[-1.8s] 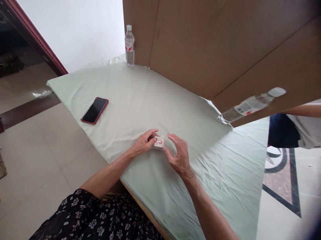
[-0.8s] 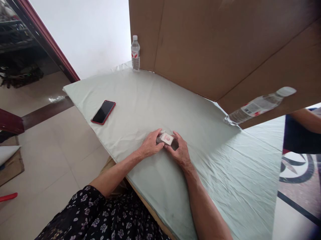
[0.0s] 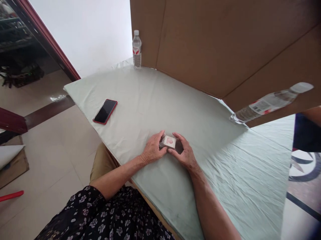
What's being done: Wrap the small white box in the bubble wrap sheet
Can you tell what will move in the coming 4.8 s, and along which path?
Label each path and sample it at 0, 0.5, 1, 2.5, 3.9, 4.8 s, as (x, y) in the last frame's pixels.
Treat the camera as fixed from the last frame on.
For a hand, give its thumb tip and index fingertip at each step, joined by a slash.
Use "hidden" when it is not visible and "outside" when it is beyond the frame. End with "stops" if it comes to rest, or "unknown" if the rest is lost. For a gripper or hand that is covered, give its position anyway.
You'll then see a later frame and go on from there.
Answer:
small white box with red logo: (170, 142) (170, 143) (168, 143) (168, 147) (170, 147) (201, 159)
clear bubble wrap sheet: (169, 142) (169, 143) (167, 143) (172, 139) (174, 150) (169, 147)
left hand: (166, 148)/(165, 131) (165, 148)/(166, 132) (165, 149)/(166, 133) (168, 146)/(169, 135) (163, 142)/(159, 146) (157, 151)/(155, 137)
right hand: (168, 149)/(174, 134) (173, 146)/(173, 140) (173, 143)/(170, 142) (175, 130)/(182, 134) (168, 175)/(169, 180) (196, 161)/(201, 153)

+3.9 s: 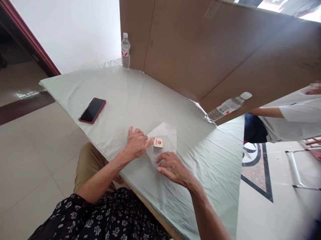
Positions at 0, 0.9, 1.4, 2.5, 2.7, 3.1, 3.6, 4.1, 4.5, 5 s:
small white box with red logo: (159, 143) (183, 151) stops
left hand: (152, 138)/(148, 142) (146, 147)/(145, 134) (147, 150)/(146, 136) (101, 111)/(93, 100) (102, 110)/(93, 100) (101, 115)/(91, 104) (98, 117)/(89, 99) (98, 117)/(91, 100) (100, 116)/(89, 101) (127, 131)/(125, 119)
right hand: (157, 167)/(158, 171) (180, 153)/(183, 146) (168, 156)/(168, 149) (163, 153)/(163, 150) (164, 153)/(164, 150) (163, 154)/(163, 150) (163, 153)/(163, 150) (164, 154)/(164, 150) (164, 153)/(164, 150) (182, 149)/(192, 139)

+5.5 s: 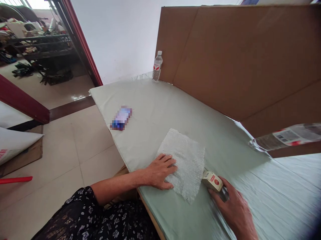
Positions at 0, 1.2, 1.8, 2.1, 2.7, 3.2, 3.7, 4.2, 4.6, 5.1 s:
small white box with red logo: (213, 181) (181, 169) (173, 230) (173, 230) (173, 238) (185, 213) (193, 202) (196, 199) (191, 202) (175, 195)
clear bubble wrap sheet: (181, 163) (178, 158) (178, 158) (172, 170) (174, 174) (176, 170) (179, 168) (179, 169) (179, 168) (176, 166)
left hand: (172, 185)/(176, 168) (165, 167)/(166, 165) (160, 173)/(167, 172) (155, 179)/(158, 182) (158, 183)/(161, 183) (168, 177)/(168, 177) (173, 177)/(169, 177) (172, 177)/(168, 179) (171, 175)/(169, 173) (157, 164)/(153, 154)
right hand: (209, 185)/(215, 176) (181, 165)/(181, 155) (179, 182)/(174, 175) (175, 192)/(170, 187) (182, 187)/(180, 182) (179, 184)/(182, 182) (179, 178)/(180, 181) (181, 178)/(180, 181) (176, 183)/(173, 180) (168, 181)/(167, 176)

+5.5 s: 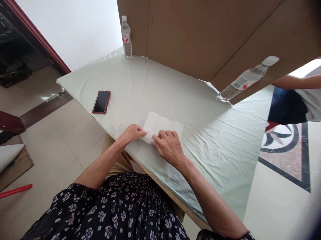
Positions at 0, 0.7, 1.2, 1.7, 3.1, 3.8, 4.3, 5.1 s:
small white box with red logo: (154, 139) (171, 141) (167, 143) hidden hidden hidden (151, 139) (161, 131)
clear bubble wrap sheet: (162, 129) (170, 134) (170, 135) (168, 131) (163, 130) (163, 129) (160, 143) (165, 129)
left hand: (147, 133)/(141, 136) (158, 140)/(158, 144) (157, 141)/(162, 143) (159, 143)/(162, 146) (160, 140)/(166, 130) (160, 140)/(162, 139) (157, 140)/(162, 134) (165, 126)/(166, 125)
right hand: (155, 143)/(156, 140) (170, 146)/(169, 141) (172, 144)/(182, 138) (165, 139)/(173, 131) (167, 129)/(163, 122) (163, 122)/(166, 126) (165, 146)/(159, 142) (166, 123)/(165, 125)

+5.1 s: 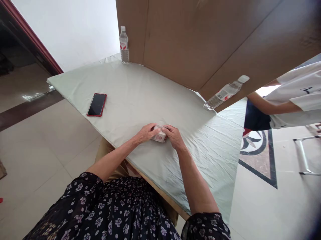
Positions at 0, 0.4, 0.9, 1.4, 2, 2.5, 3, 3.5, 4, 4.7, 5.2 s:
small white box with red logo: (160, 135) (160, 132) (161, 130) (160, 132) (158, 131) (160, 132) (159, 130) (159, 129) (159, 128) (158, 128) (159, 130)
left hand: (161, 130)/(161, 130) (161, 131)/(157, 119) (160, 131)/(156, 119) (161, 131)/(156, 118) (159, 128)/(159, 120) (158, 127)/(161, 122) (155, 127)/(157, 116) (155, 125)/(158, 117) (154, 124)/(157, 117) (152, 121)/(155, 117) (155, 127)/(158, 125)
right hand: (162, 128)/(159, 129) (167, 124)/(162, 125) (160, 132)/(162, 123) (162, 122)/(162, 118) (163, 132)/(158, 131) (158, 135)/(159, 129) (156, 135)/(169, 122) (152, 133)/(158, 123) stops

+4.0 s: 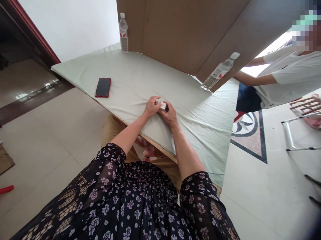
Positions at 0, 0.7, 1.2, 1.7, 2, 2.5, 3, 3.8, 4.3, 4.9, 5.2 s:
small white box with red logo: (162, 106) (162, 107) (163, 108) (163, 107) (161, 106) (161, 107) (160, 107) (161, 109) (161, 109) (161, 109) (159, 113)
left hand: (159, 103)/(160, 97) (156, 101)/(159, 97) (160, 105)/(162, 103) (158, 105)/(162, 104) (154, 103)/(158, 99) (154, 103)/(158, 101) (154, 103)/(158, 101) (153, 108)/(154, 102) (160, 110)/(160, 102) (162, 111)/(162, 96) (161, 107)/(162, 103)
right hand: (157, 110)/(162, 102) (158, 111)/(162, 104) (157, 110)/(161, 104) (158, 110)/(161, 104) (157, 112)/(164, 101) (158, 111)/(162, 101) (159, 110)/(161, 102) (171, 107)/(169, 104) (163, 105)/(161, 106) (169, 92)/(167, 94) (170, 81)/(170, 84)

